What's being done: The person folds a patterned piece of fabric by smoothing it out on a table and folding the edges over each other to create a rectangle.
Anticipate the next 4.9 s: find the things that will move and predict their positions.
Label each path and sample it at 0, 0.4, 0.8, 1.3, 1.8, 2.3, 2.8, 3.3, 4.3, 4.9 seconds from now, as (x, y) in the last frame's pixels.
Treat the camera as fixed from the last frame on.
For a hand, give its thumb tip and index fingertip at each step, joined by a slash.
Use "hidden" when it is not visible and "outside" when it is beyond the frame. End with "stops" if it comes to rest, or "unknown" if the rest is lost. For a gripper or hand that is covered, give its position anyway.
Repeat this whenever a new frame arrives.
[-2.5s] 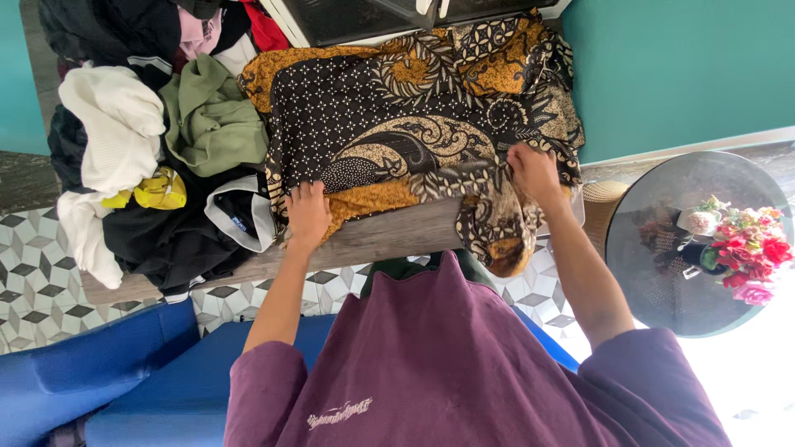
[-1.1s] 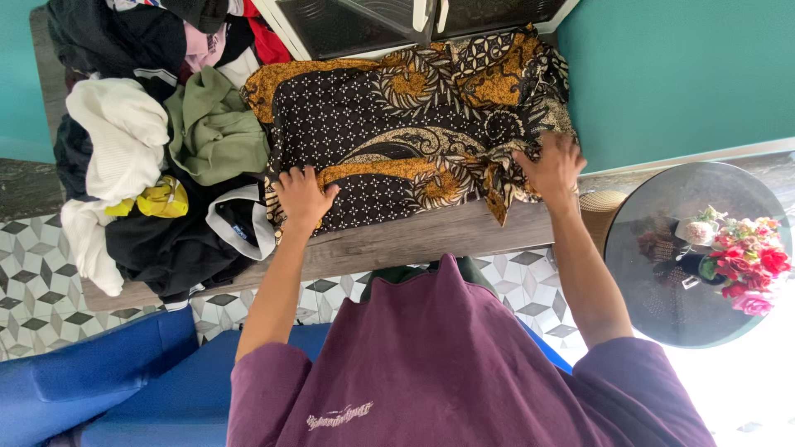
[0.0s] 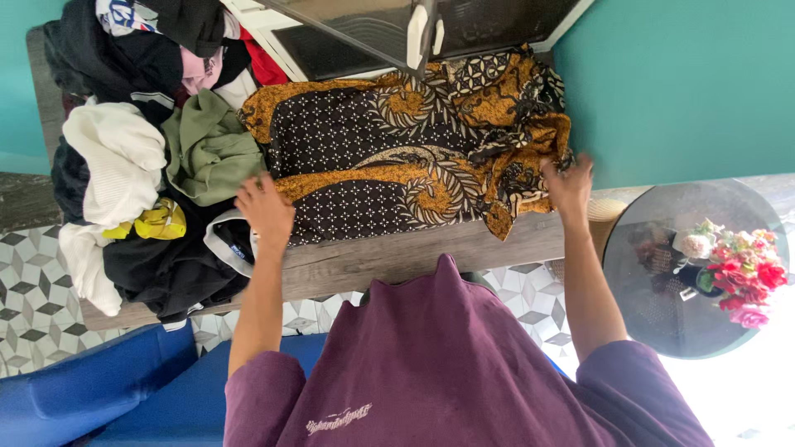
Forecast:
olive green garment: (211, 148) (211, 148) (211, 148) (211, 148) (211, 148) (211, 148) (211, 148) (211, 148) (205, 140) (195, 140)
left hand: (281, 199)/(262, 175) (412, 201)/(401, 180) (485, 148)/(465, 120) (325, 192)/(310, 174) (295, 191)/(276, 165) (275, 232)/(258, 239) (275, 230)/(259, 224) (270, 189)/(267, 179) (258, 162)/(245, 149) (236, 159)/(215, 145)
right hand: (543, 164)/(583, 155) (544, 127)/(544, 132) (523, 39)/(513, 31) (558, 166)/(568, 145) (561, 171)/(578, 148) (527, 204)/(538, 187) (537, 204)/(553, 182) (518, 200)/(535, 179) stops

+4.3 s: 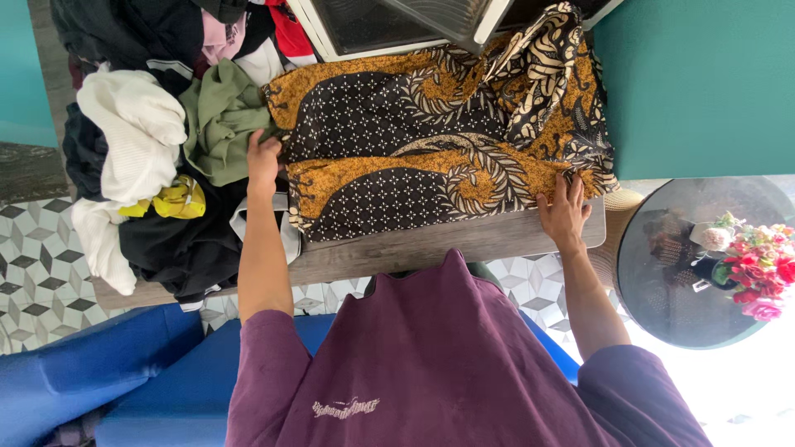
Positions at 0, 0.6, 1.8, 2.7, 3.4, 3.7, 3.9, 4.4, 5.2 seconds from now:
left hand: (277, 145)/(263, 132) (254, 142)/(232, 126) (271, 210)/(250, 190) (305, 197)/(313, 196) (308, 225)/(307, 226) (301, 226)/(294, 225) (298, 227)/(299, 228) (301, 220)/(310, 220) (293, 225)/(278, 217)
right hand: (539, 196)/(561, 173) (541, 196)/(564, 174) (543, 190)/(572, 173) (543, 197)/(567, 171) (547, 199)/(563, 173) (552, 197)/(560, 178) (579, 194)/(606, 176) (592, 189)/(591, 191) (595, 194)/(600, 192)

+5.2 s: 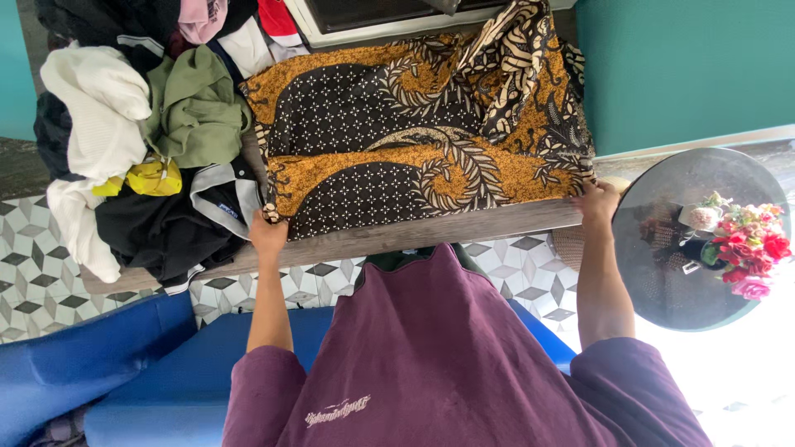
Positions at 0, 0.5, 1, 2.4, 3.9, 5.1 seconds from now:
left hand: (283, 215)/(269, 208) (292, 188)/(266, 179) (279, 186)/(271, 188) (328, 176)/(315, 158) (437, 121)/(430, 100) (366, 164)/(338, 144)
right hand: (585, 181)/(591, 180) (580, 169)/(588, 160) (582, 161)/(587, 163) (541, 102)/(571, 76) (559, 138)/(574, 131) (556, 175)/(564, 151)

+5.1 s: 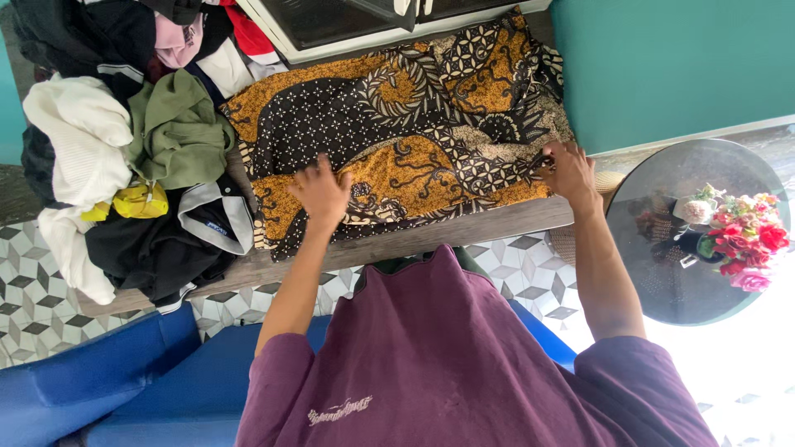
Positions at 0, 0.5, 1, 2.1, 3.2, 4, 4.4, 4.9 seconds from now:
left hand: (352, 176)/(324, 158) (315, 189)/(295, 185) (357, 218)/(343, 205) (316, 203)/(305, 190) (361, 232)/(358, 222) (329, 226)/(311, 205) (319, 194)/(302, 181) (326, 143)/(314, 129)
right hand: (541, 174)/(547, 149) (545, 176)/(543, 160) (553, 171)/(554, 154) (545, 165)/(559, 160) (535, 188)/(533, 183) (538, 178)/(541, 162) (529, 153)/(537, 136) (507, 79)/(537, 51)

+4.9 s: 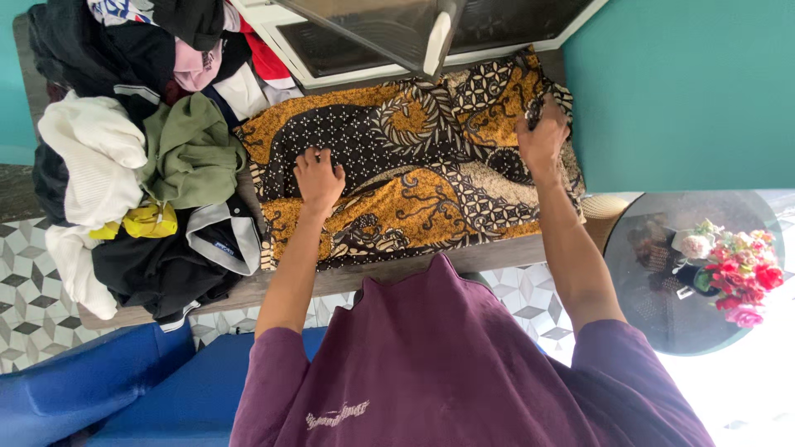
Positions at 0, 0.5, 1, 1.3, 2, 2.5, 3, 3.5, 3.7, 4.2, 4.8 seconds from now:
black and orange batik shirt: (410, 168) (408, 175) (411, 180) (418, 190) (416, 206) (416, 206) (414, 204) (415, 208) (414, 203) (405, 206) (403, 213)
left hand: (337, 168)/(326, 153) (310, 147)/(298, 123) (287, 136)/(279, 125) (276, 155)/(271, 150) (299, 231)/(293, 219) (374, 227)/(359, 229) (490, 250)/(486, 229) (439, 238)/(434, 217) (416, 235)/(405, 212) (260, 219)/(233, 219) (237, 211)/(236, 221)
right hand: (521, 115)/(552, 91) (566, 113)/(562, 110) (544, 103)/(554, 92) (583, 111)/(587, 108) (538, 226)/(540, 223) (534, 227)/(523, 221) (529, 226)/(514, 216) (529, 226)/(563, 216) (541, 196)/(569, 180) (552, 138)/(556, 144) (569, 155)/(562, 150)

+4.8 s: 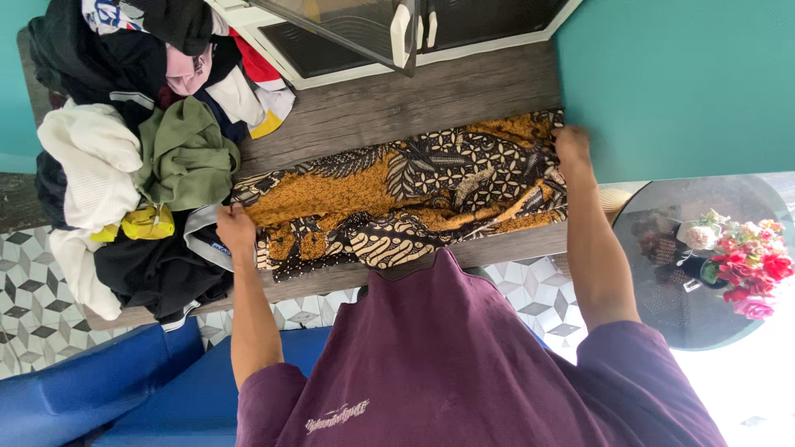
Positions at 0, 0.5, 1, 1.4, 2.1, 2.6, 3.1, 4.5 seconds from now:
black and orange batik shirt: (400, 199) (404, 199) (407, 198) (412, 189) (414, 168) stops
left hand: (237, 202)/(236, 212) (251, 206)/(237, 214) (293, 173)/(286, 159) (298, 163)/(290, 158) (342, 138)/(324, 120) (298, 149)/(270, 137) (285, 149)/(279, 141) (368, 187)/(358, 181)
right hand: (564, 135)/(557, 131) (552, 161)/(576, 142) (532, 142)/(524, 117) (542, 123)/(540, 113) (487, 105)/(493, 92) (465, 128)/(472, 102) (557, 89)/(567, 83) (556, 131)/(541, 120)

